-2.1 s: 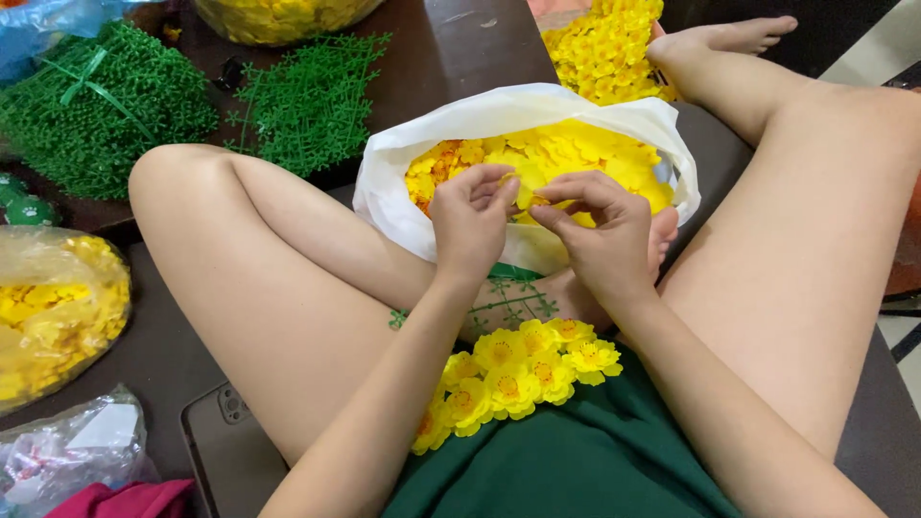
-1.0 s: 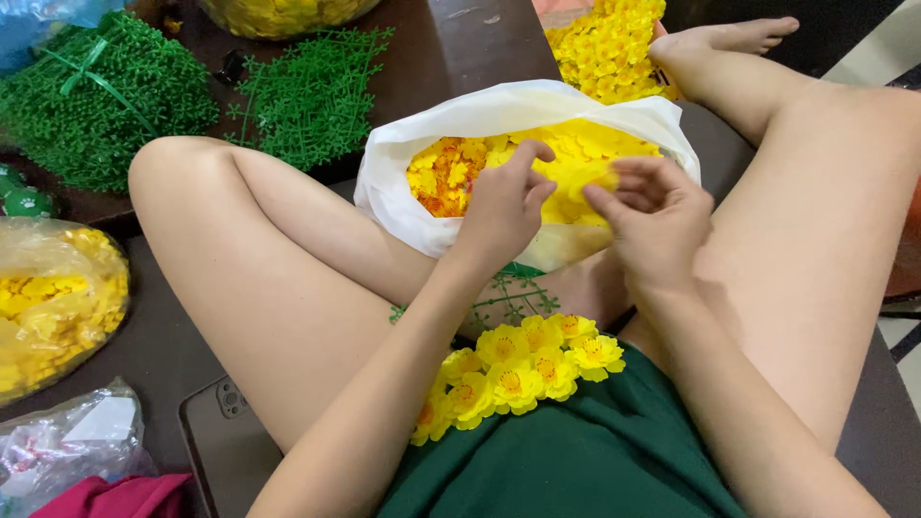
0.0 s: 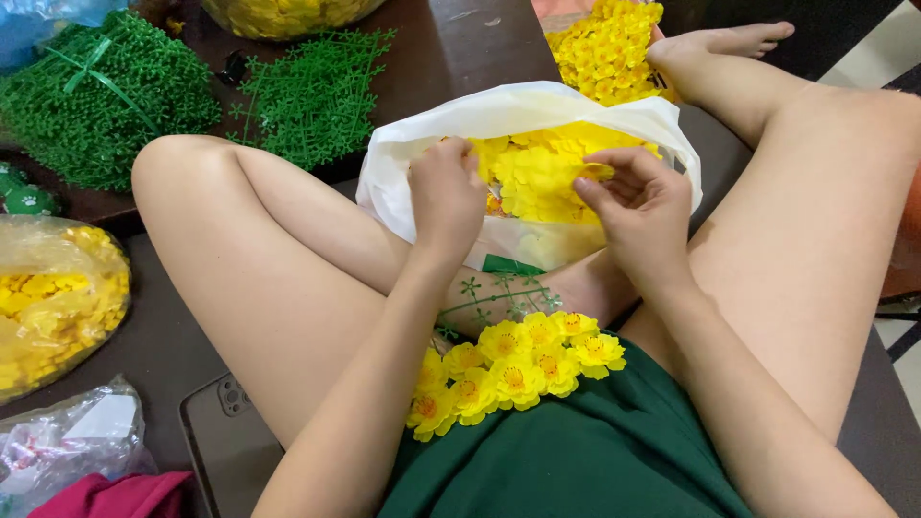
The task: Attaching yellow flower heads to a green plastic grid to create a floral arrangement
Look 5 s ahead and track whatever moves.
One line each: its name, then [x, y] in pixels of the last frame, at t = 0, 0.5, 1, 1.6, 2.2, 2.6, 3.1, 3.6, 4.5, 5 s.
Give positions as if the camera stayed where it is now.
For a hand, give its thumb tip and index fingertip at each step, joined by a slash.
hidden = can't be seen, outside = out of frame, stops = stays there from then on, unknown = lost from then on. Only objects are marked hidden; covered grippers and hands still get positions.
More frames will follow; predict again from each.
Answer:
green plastic grid with yellow flowers: [507, 350] [507, 350] [507, 350] [507, 350] [507, 350] [507, 350] [507, 350] [493, 335] [492, 328] [496, 334]
yellow flower head: [593, 173] [556, 195] [529, 209] [521, 204] [526, 202] [517, 201] [571, 180] [541, 204] [508, 246] [512, 257]
left hand: [467, 162]/[476, 153] [481, 202]/[483, 173] [500, 190]/[500, 174] [512, 192]/[523, 184] [517, 194]/[530, 183] [493, 205]/[501, 189] [525, 248]/[529, 249] [496, 242]/[496, 239] [506, 231]/[509, 216] [507, 248]/[513, 234]
right hand: [577, 179]/[591, 155] [541, 206]/[554, 186] [525, 215]/[536, 196] [515, 217]/[527, 201] [521, 211]/[536, 197] [502, 230]/[513, 176] [566, 181]/[579, 160] [534, 212]/[547, 191] [511, 248]/[511, 235] [517, 259]/[519, 244]

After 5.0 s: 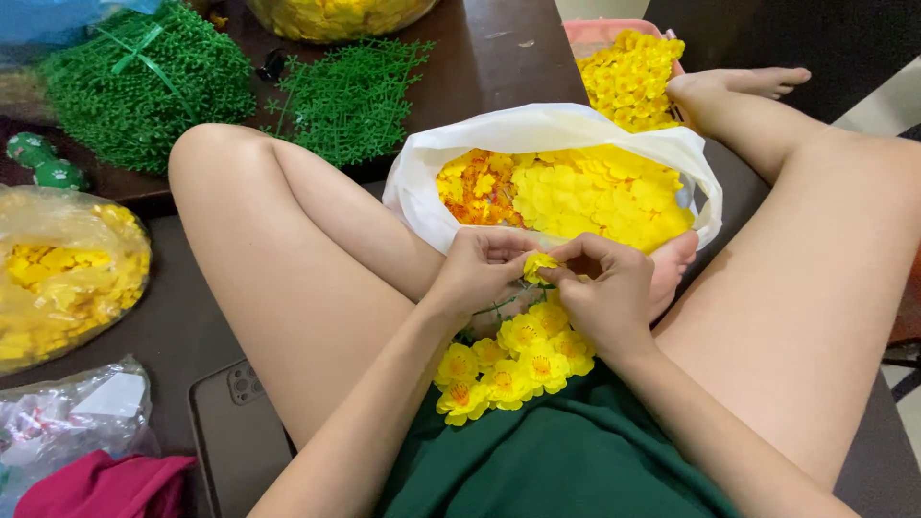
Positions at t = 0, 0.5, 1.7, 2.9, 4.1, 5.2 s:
yellow flower head: hidden hidden [524, 207] [614, 219] stops
left hand: [537, 258]/[542, 245] [491, 214]/[497, 214] [511, 195]/[508, 190] [586, 216]/[590, 192] [591, 211]/[611, 203] [585, 205]/[586, 193]
right hand: [546, 269]/[550, 255] [564, 294]/[577, 271] [525, 213]/[533, 195] [612, 214]/[616, 200] [603, 222]/[619, 212] [602, 218]/[609, 203]

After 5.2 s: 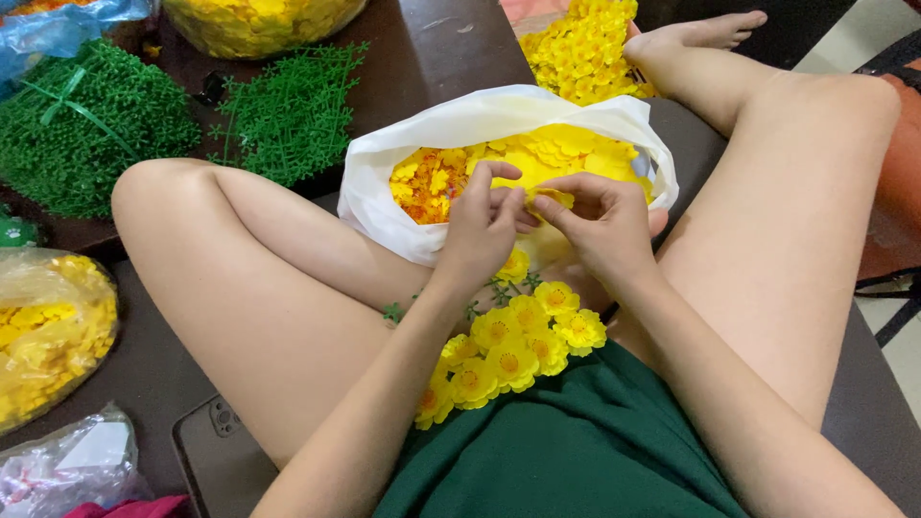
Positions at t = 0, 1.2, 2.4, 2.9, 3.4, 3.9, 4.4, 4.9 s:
green plastic grid with yellow flowers: [499, 335] [499, 335] [499, 335] [499, 335] [499, 335] [499, 335] [497, 333] [483, 321]
yellow flower head: [512, 265] [512, 265] [512, 265] [512, 265] [512, 265] [512, 265] [505, 251] [471, 215]
yellow flower head: [547, 199] [548, 195] [505, 227] [518, 216] [519, 205] [562, 193] [558, 205] [515, 232]
left hand: [518, 191]/[518, 179] [484, 164]/[474, 132] [472, 200]/[489, 186] [500, 199]/[496, 196] [502, 203]/[508, 192] [510, 232]/[518, 203] [531, 268]/[523, 264] [498, 204]/[499, 195]
right hand: [537, 201]/[542, 186] [534, 203]/[542, 185] [505, 230]/[497, 229] [510, 229]/[521, 205] [512, 218]/[526, 200] [558, 195]/[564, 182] [540, 214]/[556, 191] [500, 246]/[509, 228]

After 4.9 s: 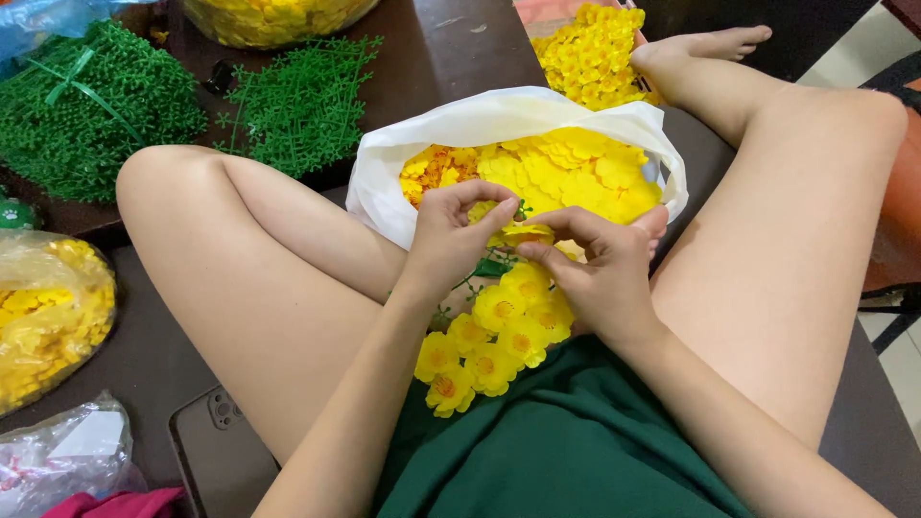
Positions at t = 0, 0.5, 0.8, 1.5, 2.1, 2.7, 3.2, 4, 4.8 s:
green plastic grid with yellow flowers: [492, 319] [497, 316] [499, 316] [510, 236] [507, 349] stops
yellow flower head: [485, 213] [492, 217] [498, 220] [440, 141] [475, 271] stops
yellow flower head: [527, 232] [534, 229] [540, 229] [485, 259] [443, 283] stops
yellow flower head: hidden hidden hidden hidden hidden hidden [512, 188] [515, 209] [520, 196]
left hand: [517, 201]/[517, 193] [525, 213]/[530, 205] [526, 216]/[535, 209] [434, 154]/[437, 146] [425, 220]/[429, 230] [444, 198]/[450, 182] [439, 164]/[436, 167] [442, 140]/[434, 147] [505, 190]/[505, 190]
right hand: [518, 244]/[528, 225] [534, 230]/[543, 225] [539, 227]/[547, 226] [544, 208]/[558, 182] [558, 223]/[559, 219] [474, 170]/[469, 161] [507, 166]/[510, 143] [516, 211]/[515, 201] [528, 201]/[533, 192]

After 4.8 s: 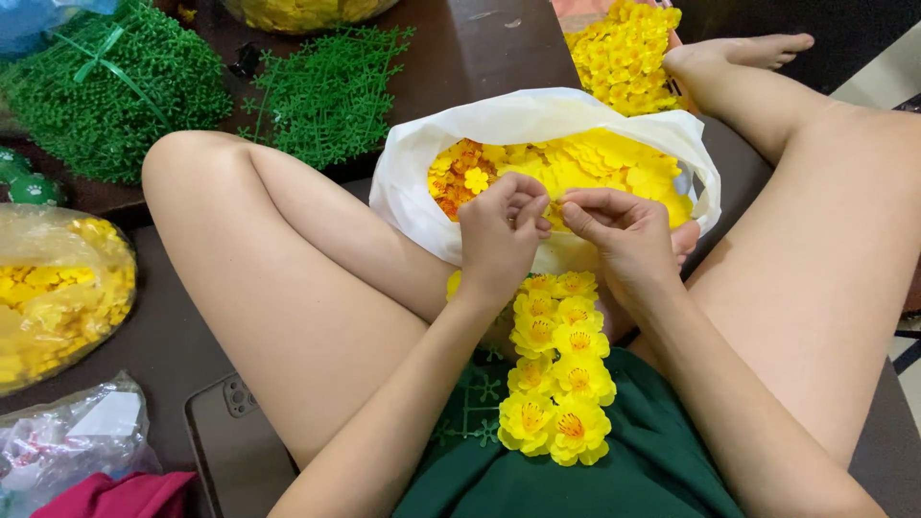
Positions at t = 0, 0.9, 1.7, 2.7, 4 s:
yellow flower head: [557, 203] [569, 209] [551, 207] [593, 199] [575, 194]
left hand: [544, 197]/[544, 197] [514, 208]/[513, 182] [545, 179]/[543, 176] [511, 183]/[516, 158] [529, 195]/[530, 194]
right hand: [565, 208]/[570, 199] [568, 209]/[583, 178] [554, 209]/[565, 197] [590, 197]/[611, 182] [569, 203]/[582, 178]

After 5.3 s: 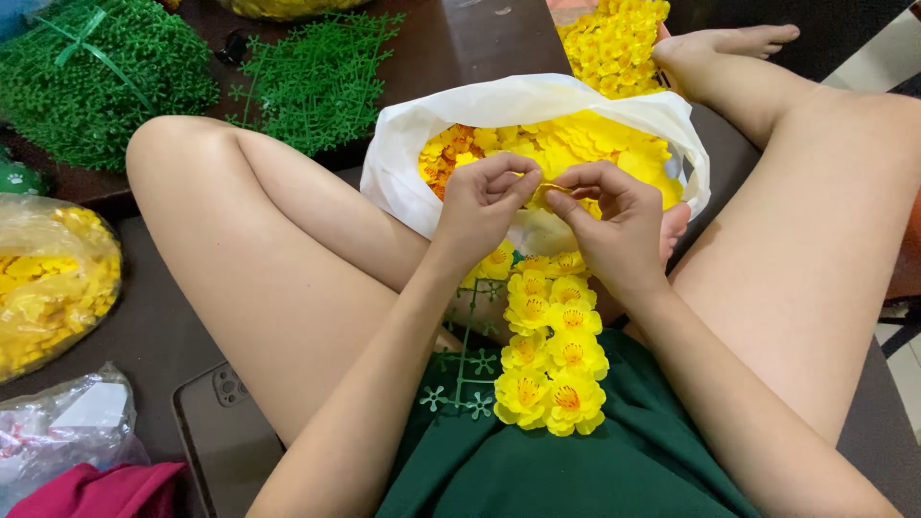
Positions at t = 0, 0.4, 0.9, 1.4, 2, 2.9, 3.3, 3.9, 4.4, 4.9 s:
green plastic grid with yellow flowers: [525, 340] [525, 340] [525, 340] [492, 303] [494, 296] [497, 301] [503, 293] stops
yellow flower head: [548, 191] [555, 176] [521, 194] [474, 248] [481, 239] [457, 252] [437, 250] stops
left hand: [535, 174]/[543, 171] [524, 163]/[540, 155] [460, 304]/[417, 315] [462, 230]/[451, 212] [466, 225]/[468, 211] [438, 221]/[437, 206] [456, 152]/[460, 151] [466, 154]/[460, 137] [461, 140]/[460, 147] [534, 168]/[535, 163]
right hand: [543, 193]/[557, 180] [553, 194]/[565, 158] [506, 205]/[510, 185] [471, 257]/[473, 238] [476, 240]/[478, 236] [457, 258]/[463, 236] [496, 190]/[491, 178] [505, 186]/[506, 166] [523, 215]/[529, 199] [555, 187]/[563, 180]

